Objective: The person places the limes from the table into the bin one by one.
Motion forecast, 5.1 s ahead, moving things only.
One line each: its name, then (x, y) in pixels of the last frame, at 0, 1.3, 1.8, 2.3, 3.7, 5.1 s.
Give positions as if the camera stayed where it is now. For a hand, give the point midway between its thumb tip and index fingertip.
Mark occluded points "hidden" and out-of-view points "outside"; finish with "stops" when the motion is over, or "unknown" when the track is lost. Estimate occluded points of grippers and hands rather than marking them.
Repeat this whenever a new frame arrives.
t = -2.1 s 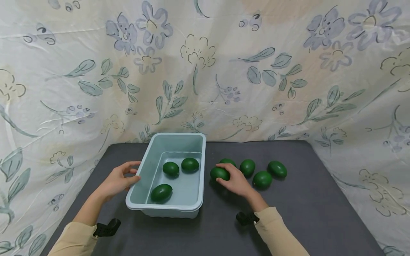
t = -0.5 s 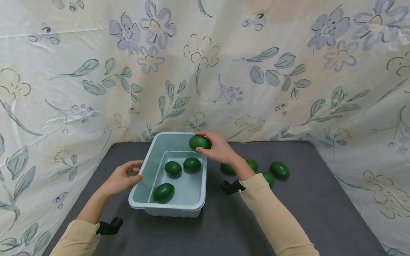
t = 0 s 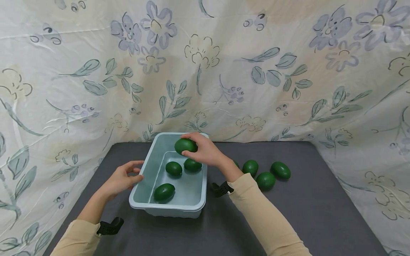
green lime: (186, 146) (176, 199) stops
right hand: (183, 145) (175, 152) (191, 153) (217, 153) (279, 157) (280, 166)

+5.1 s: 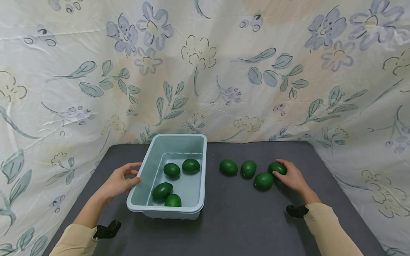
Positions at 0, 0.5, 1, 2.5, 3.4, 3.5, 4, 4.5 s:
green lime: (277, 169) (278, 166) (275, 162) (237, 146) (208, 144) (205, 144) (189, 147) (175, 153)
right hand: (278, 166) (278, 163) (275, 159) (235, 144) (205, 143) (202, 143) (185, 146) (172, 152)

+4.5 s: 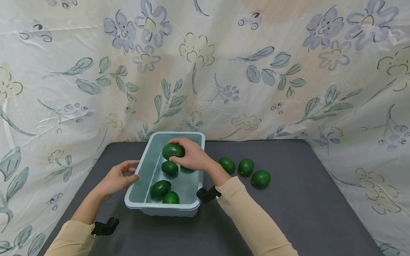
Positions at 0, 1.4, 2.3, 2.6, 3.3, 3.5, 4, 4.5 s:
green lime: (173, 151) (178, 177) stops
right hand: (171, 150) (190, 151) (235, 161) (248, 163) (258, 170) (259, 173) (259, 175) (259, 176)

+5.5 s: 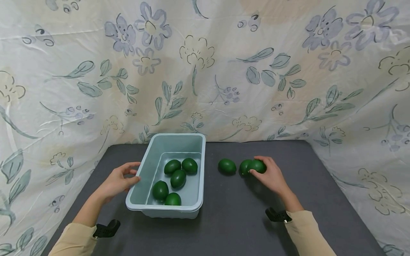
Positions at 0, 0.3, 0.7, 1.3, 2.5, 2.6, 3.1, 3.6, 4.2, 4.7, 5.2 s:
green lime: (257, 166) (254, 163) (245, 158) (235, 151) (203, 147) (201, 148) (188, 151) (179, 153) (180, 182) stops
right hand: (254, 165) (251, 161) (243, 155) (232, 149) (200, 146) (197, 146) (184, 149) (173, 153) (172, 156) (178, 154) (191, 149)

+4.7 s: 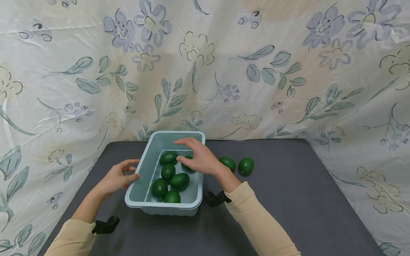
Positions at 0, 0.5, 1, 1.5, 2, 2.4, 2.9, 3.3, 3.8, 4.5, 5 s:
green lime: (246, 166) (246, 166) (246, 166) (246, 166) (246, 166) (246, 166) (246, 166) (246, 165) (247, 165) (244, 156) (238, 151)
right hand: (177, 152) (191, 147) (210, 147) (229, 148) (241, 155) (245, 160) (247, 162) (246, 163) (246, 163) (243, 154) (237, 149)

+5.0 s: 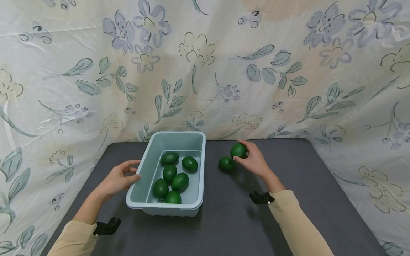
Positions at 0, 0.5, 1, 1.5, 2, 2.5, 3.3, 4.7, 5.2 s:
green lime: (238, 151) (229, 146) (217, 143) (202, 142) (189, 145) (180, 148) (191, 174) stops
right hand: (238, 149) (228, 144) (215, 142) (200, 141) (187, 143) (177, 146) (182, 143) (221, 152) (226, 158)

